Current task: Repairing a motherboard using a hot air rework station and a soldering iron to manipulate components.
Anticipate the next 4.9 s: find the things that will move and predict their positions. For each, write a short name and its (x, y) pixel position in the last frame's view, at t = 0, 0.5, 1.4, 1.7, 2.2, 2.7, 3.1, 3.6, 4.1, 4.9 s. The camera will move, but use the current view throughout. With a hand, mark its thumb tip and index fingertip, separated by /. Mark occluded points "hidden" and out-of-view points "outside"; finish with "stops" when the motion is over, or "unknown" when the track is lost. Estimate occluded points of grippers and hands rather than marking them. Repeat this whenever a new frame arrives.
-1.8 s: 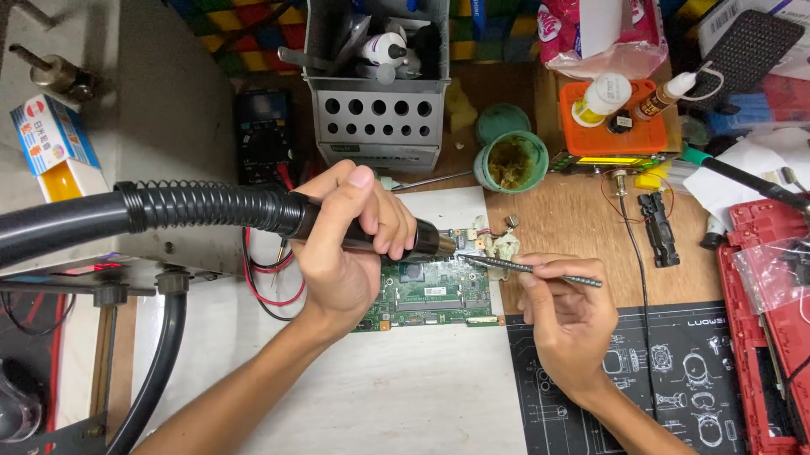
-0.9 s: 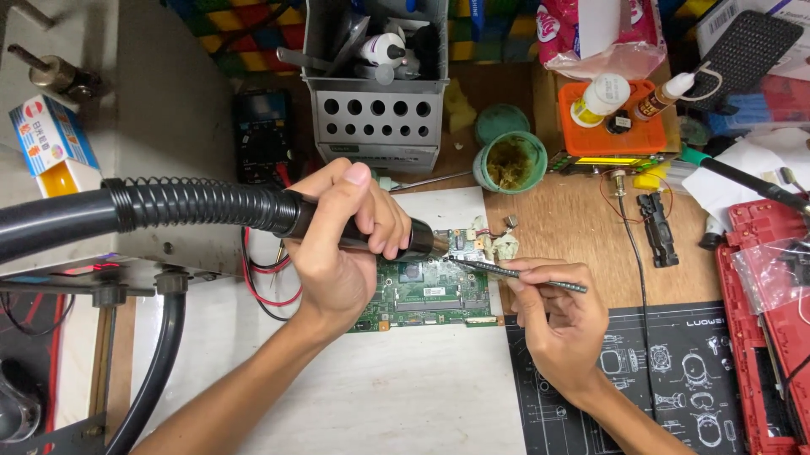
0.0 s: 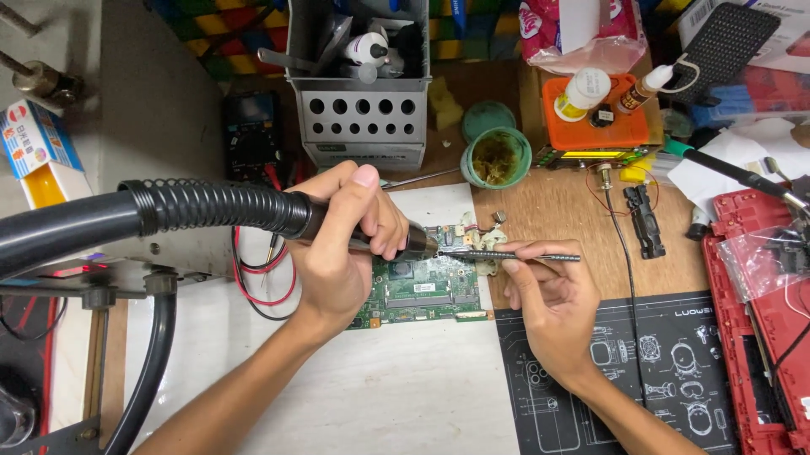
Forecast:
black hot air gun: (354, 233) (355, 231) (331, 229) (328, 234) (316, 235) (313, 230) (313, 231) (306, 233) stops
metal tweezers: (511, 255) (511, 252) (558, 163) (544, 159) (529, 154) (537, 152) (535, 157) (546, 152) (540, 160) (553, 158)
left hand: (369, 174)/(363, 234) (368, 172)/(362, 232) (333, 169)/(343, 231) (336, 170)/(342, 233) (318, 170)/(331, 234) (317, 167)/(329, 235) (319, 168)/(331, 235) (309, 168)/(323, 235) stops
right hand: (510, 264)/(520, 258) (511, 261)/(524, 255) (559, 165)/(567, 157) (550, 162)/(546, 153) (541, 156)/(535, 149) (545, 155)/(542, 149) (540, 161)/(542, 152) (551, 154)/(554, 152) (545, 165)/(544, 157) (562, 157)/(560, 154)

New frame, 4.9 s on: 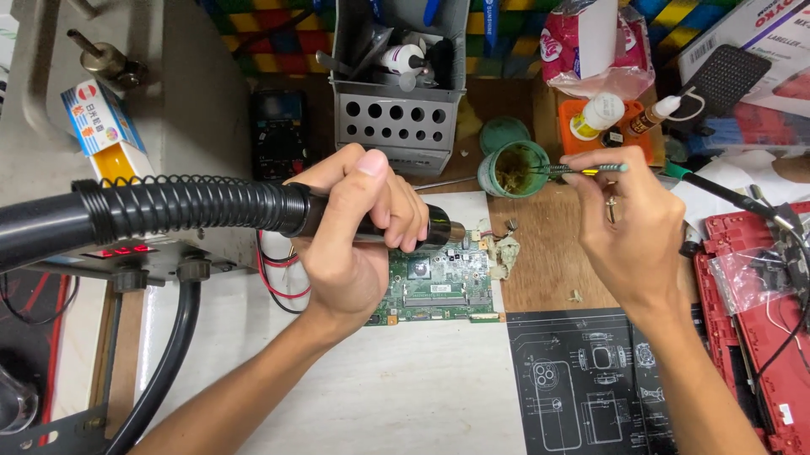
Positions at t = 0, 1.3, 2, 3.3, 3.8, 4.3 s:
black hot air gun: (367, 222) (361, 216) (368, 209) (381, 218) (412, 232) (411, 228)
metal tweezers: (571, 169) (566, 231) (533, 254) (540, 257) (560, 259) (597, 254)
left hand: (377, 162)/(380, 227) (370, 153)/(376, 219) (377, 155)/(379, 214) (391, 164)/(392, 222) (425, 182)/(415, 236) (419, 181)/(416, 233)
right hand: (578, 170)/(578, 167) (572, 239)/(590, 226) (536, 261)/(548, 254) (541, 265)/(553, 258) (556, 265)/(574, 260) (591, 255)/(615, 259)

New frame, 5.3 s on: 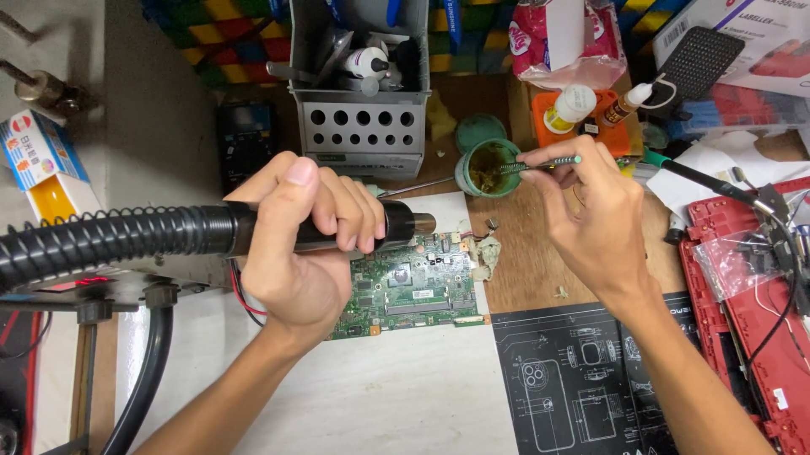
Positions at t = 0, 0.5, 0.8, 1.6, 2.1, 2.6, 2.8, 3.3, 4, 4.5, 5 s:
black hot air gun: (313, 230) (303, 231) (302, 234) (377, 248) (383, 249) (384, 251) (383, 250) (386, 248) (383, 247) (380, 247) (364, 241)
metal tweezers: (532, 164) (546, 163) (570, 163) (503, 306) (493, 313) (503, 309) (505, 307) (507, 302) (535, 278) (582, 224) (543, 178)
left hand: (306, 170)/(325, 233) (298, 172)/(318, 234) (298, 173)/(320, 237) (387, 195)/(383, 252) (394, 196)/(389, 253) (397, 200)/(389, 258) (394, 197)/(389, 254) (399, 199)/(393, 253) (394, 194)/(389, 251) (389, 193)/(384, 252) (372, 185)/(368, 247)
right hand: (530, 170)/(532, 163) (540, 166)/(547, 162) (566, 166)/(589, 157) (497, 311)/(506, 316) (492, 322)/(495, 325) (500, 314)/(509, 319) (502, 311)/(513, 317) (506, 308)/(512, 310) (533, 285)/(546, 280) (572, 218)/(590, 223) (537, 181)/(544, 174)

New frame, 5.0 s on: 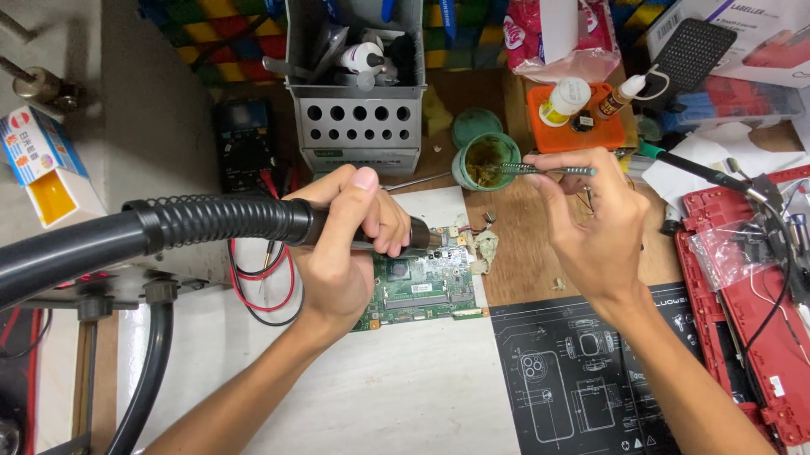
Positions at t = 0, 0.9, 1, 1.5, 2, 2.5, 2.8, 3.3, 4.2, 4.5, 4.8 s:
black hot air gun: (361, 231) (331, 219) (330, 221) (352, 233) (371, 236) (371, 235) (362, 230) (317, 217) (314, 224) (301, 222) (293, 216)
metal tweezers: (538, 169) (548, 162) (560, 162) (537, 249) (517, 255) (519, 257) (541, 251) (535, 270) (547, 250) (585, 235) (497, 241)
crumpled stained tissue: (483, 249) (483, 249) (483, 249) (483, 249) (483, 249) (483, 249) (483, 249) (483, 249) (472, 257) (467, 260) (467, 260)
left hand: (367, 176)/(365, 238) (334, 161)/(347, 224) (334, 162)/(346, 225) (359, 176)/(364, 237) (380, 184)/(379, 242) (381, 185)/(381, 240) (371, 175)/(371, 236) (326, 151)/(331, 220) (330, 150)/(327, 228) (316, 143)/(313, 222) (309, 143)/(303, 224)
right hand: (532, 173)/(539, 165) (538, 163)/(554, 156) (554, 163)/(577, 157) (541, 262)/(550, 246) (520, 263)/(529, 255) (525, 265)/(534, 256) (544, 262)/(557, 250) (532, 280)/(543, 268) (547, 259)/(555, 247) (578, 242)/(580, 221) (487, 276)/(498, 262)

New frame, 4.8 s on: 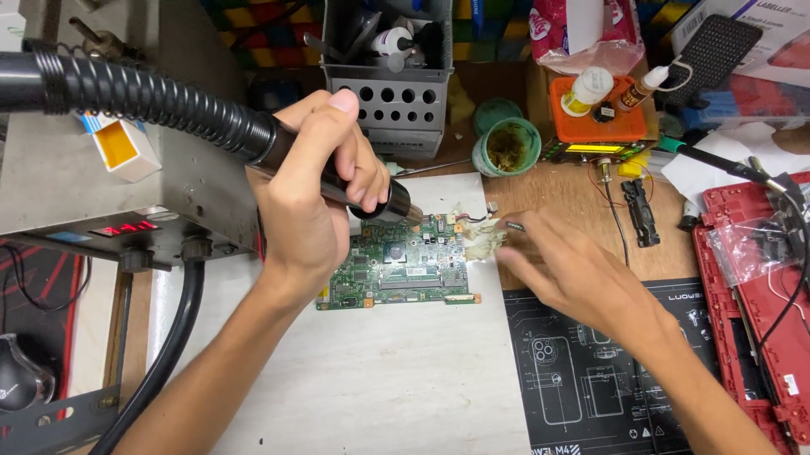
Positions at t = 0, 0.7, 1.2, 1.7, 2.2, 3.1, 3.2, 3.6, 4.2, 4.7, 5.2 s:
black hot air gun: (330, 172) (318, 168) (314, 165) (309, 165) (310, 162) (309, 168) (314, 168) (319, 168) (319, 165) (319, 171) (335, 173)
metal tweezers: (514, 226) (533, 235) (559, 251) (510, 239) (496, 236) (507, 252) (506, 246) (509, 236) (499, 229) (507, 242) (654, 113)
crumpled stained tissue: (483, 238) (497, 248) (516, 251) (494, 243) (493, 234) (489, 220) (485, 222) (481, 221) (486, 229) (505, 216) (532, 227)
left hand: (349, 103)/(338, 180) (336, 87)/(330, 168) (332, 87)/(326, 166) (324, 86)/(323, 166) (325, 84)/(320, 165) (328, 85)/(323, 169) (332, 89)/(326, 173) (335, 93)/(333, 173) (338, 91)/(331, 170) (334, 92)/(329, 173) (355, 103)/(351, 177)
right hand: (503, 259)/(514, 247) (527, 255)/(551, 245) (568, 267)/(579, 261) (518, 243)/(502, 227) (493, 248)/(493, 228) (518, 255)/(500, 228) (527, 254)/(505, 218) (506, 240)/(493, 201) (498, 238)/(486, 220) (576, 245)/(497, 208) (628, 108)/(631, 75)

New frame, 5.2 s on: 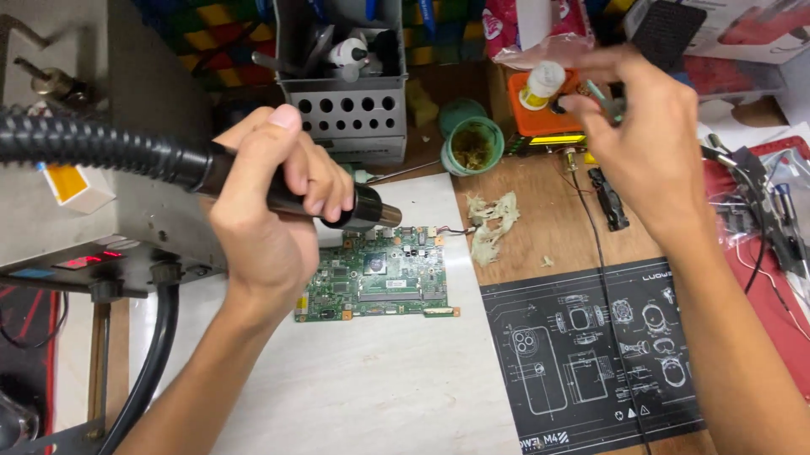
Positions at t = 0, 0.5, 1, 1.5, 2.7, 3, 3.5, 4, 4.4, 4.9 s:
black hot air gun: (281, 188) (322, 209) (331, 201) (333, 205) (332, 206) (330, 208) (327, 205) (330, 206) (293, 192) (264, 188)
metal tweezers: (602, 101) (563, 148) (596, 131) (663, 45) (567, 105) (553, 102) (548, 66) (563, 114) (565, 120) (619, 75)
small white-capped jar with yellow label: (542, 86) (528, 149) (508, 173) stops
brown glue bottle with white nozzle: (589, 79) (589, 79) (589, 79) (620, 66) (623, 67) (623, 67) (623, 67) (623, 67) (623, 67) hidden
orange plastic tray: (547, 109) (547, 109) (547, 109) (547, 109) (547, 109) (547, 109) (547, 109) (547, 109) (546, 99) (573, 58)
left hand: (293, 119)/(299, 190) (335, 151)/(334, 217) (338, 147)/(340, 210) (341, 149)/(342, 213) (343, 151)/(341, 216) (344, 149)/(342, 217) (341, 149)/(340, 216) (343, 148)/(341, 214) (300, 131)/(309, 199) (270, 121)/(282, 196)
right hand: (577, 99)/(576, 66) (526, 158)/(539, 133) (554, 119)/(587, 105) (622, 59)/(645, 66) (560, 119)/(560, 95) (567, 117)/(559, 94) (573, 69)/(542, 52) (569, 128)/(552, 103) (597, 127)/(570, 103) (608, 84)/(613, 44)

